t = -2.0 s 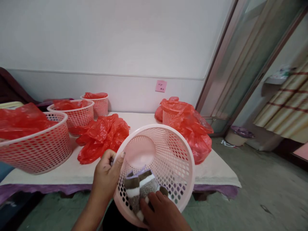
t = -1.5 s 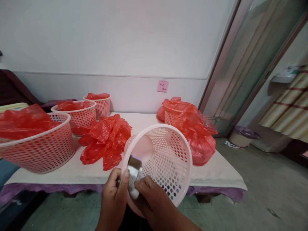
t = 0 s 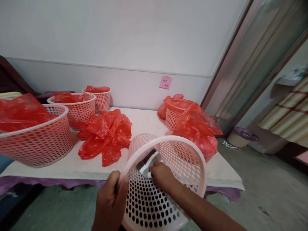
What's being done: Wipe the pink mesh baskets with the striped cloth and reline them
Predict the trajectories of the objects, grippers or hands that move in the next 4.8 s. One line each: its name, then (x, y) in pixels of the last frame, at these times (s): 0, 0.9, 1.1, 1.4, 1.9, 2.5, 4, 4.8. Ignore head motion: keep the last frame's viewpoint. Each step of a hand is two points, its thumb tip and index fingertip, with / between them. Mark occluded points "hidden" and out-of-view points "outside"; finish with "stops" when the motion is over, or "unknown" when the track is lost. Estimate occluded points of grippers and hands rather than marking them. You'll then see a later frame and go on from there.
empty pink mesh basket: (162, 180) (150, 166) (156, 152) (159, 170) (167, 181) (155, 176) (166, 176) (141, 149)
brown and white striped cloth: (150, 163) (154, 188) (144, 174) (148, 183) (158, 169) (170, 154) (146, 170) (195, 152)
left hand: (125, 177)/(121, 191) (114, 163)/(110, 174) (132, 176)/(130, 180) (120, 172)/(118, 183) (128, 176)/(127, 184) (121, 168)/(118, 177) (130, 184)/(129, 188) (121, 161)/(123, 160)
right hand: (155, 172)/(153, 172) (159, 203)/(158, 203) (145, 203)/(143, 191) (155, 203)/(153, 203) (162, 177)/(160, 178) (182, 165)/(177, 161) (148, 168)/(140, 165) (184, 166)/(186, 154)

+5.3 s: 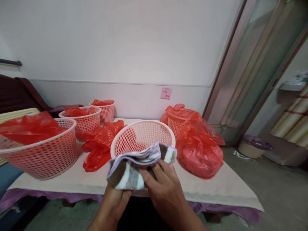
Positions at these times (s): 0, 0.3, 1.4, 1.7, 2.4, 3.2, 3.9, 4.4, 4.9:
empty pink mesh basket: (147, 155) (151, 151) (158, 172) (151, 178) (140, 182) (138, 177) (141, 173) (142, 173) (138, 174)
brown and white striped cloth: (139, 167) (157, 149) (166, 149) (142, 164) (141, 165) (150, 172) (158, 176) (159, 181) (165, 164)
right hand: (146, 178)/(138, 165) (166, 162)/(158, 151) (164, 173)/(163, 156) (156, 171)/(149, 157) (154, 185)/(147, 169) (161, 188)/(160, 171) (149, 204)/(153, 186) (149, 210)/(154, 190) (159, 187)/(159, 174)

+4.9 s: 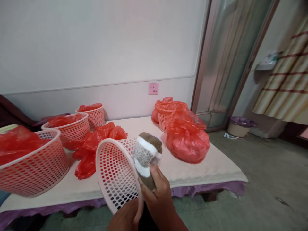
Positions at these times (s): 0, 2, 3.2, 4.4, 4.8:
empty pink mesh basket: (124, 172) (124, 170) (139, 154) (134, 156) (132, 168)
brown and white striped cloth: (147, 157) (148, 179) (139, 176) (145, 181) (167, 161)
left hand: (136, 214)/(144, 205) (125, 154)/(128, 151) (123, 169)/(122, 164) (128, 157)/(132, 154) (137, 222)/(139, 189)
right hand: (142, 179)/(141, 168) (135, 205)/(147, 184) (137, 197)/(135, 180) (134, 208)/(145, 192) (156, 176)/(164, 162)

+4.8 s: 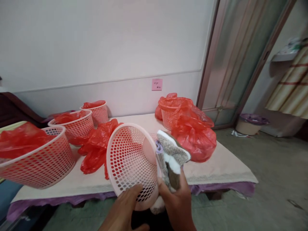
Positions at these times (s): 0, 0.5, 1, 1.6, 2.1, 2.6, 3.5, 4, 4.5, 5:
empty pink mesh basket: (135, 166) (131, 162) (146, 158) (138, 155) (137, 156) (134, 166) (152, 151) (138, 160) (134, 161) (138, 159)
brown and white striped cloth: (170, 160) (171, 158) (140, 174) (144, 178) (146, 181) (170, 160) (151, 170) (157, 171) (155, 184) (180, 160)
left hand: (140, 219)/(142, 187) (133, 192)/(138, 191) (132, 168)/(128, 160) (121, 156)/(124, 156) (130, 153)/(133, 151) (135, 209)/(143, 196) (130, 160)/(130, 158) (127, 156)/(128, 158) (136, 157)/(138, 157) (134, 199)/(142, 188)
right hand: (159, 175)/(168, 161) (167, 168)/(174, 159) (133, 204)/(132, 186) (142, 201)/(145, 183) (134, 208)/(142, 191) (158, 173)/(168, 157) (148, 191)/(148, 180) (148, 195)/(152, 186) (137, 206)/(149, 196) (168, 166)/(176, 155)

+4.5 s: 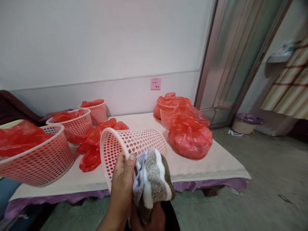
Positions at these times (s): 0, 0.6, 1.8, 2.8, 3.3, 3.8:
empty pink mesh basket: (132, 157) (136, 156) (136, 156) (136, 148) (142, 153) (133, 158)
brown and white striped cloth: (152, 180) (176, 157) (172, 170) (170, 174) (170, 176) (164, 170)
left hand: (134, 153)/(136, 154) (132, 194)/(140, 184) (109, 158)/(110, 153) (118, 150)/(122, 146) (144, 155)/(146, 151) (141, 190)/(144, 186)
right hand: (135, 201)/(146, 191) (165, 162)/(173, 152) (162, 170)/(163, 167) unknown

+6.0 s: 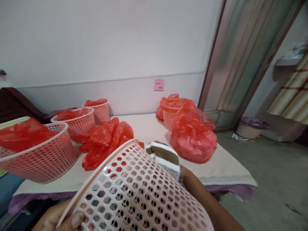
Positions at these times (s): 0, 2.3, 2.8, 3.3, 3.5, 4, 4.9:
empty pink mesh basket: hidden hidden hidden (111, 168) (111, 163) (107, 157) (110, 156)
brown and white striped cloth: hidden (165, 161) (168, 165) (156, 170) (165, 170) (162, 155) (166, 162)

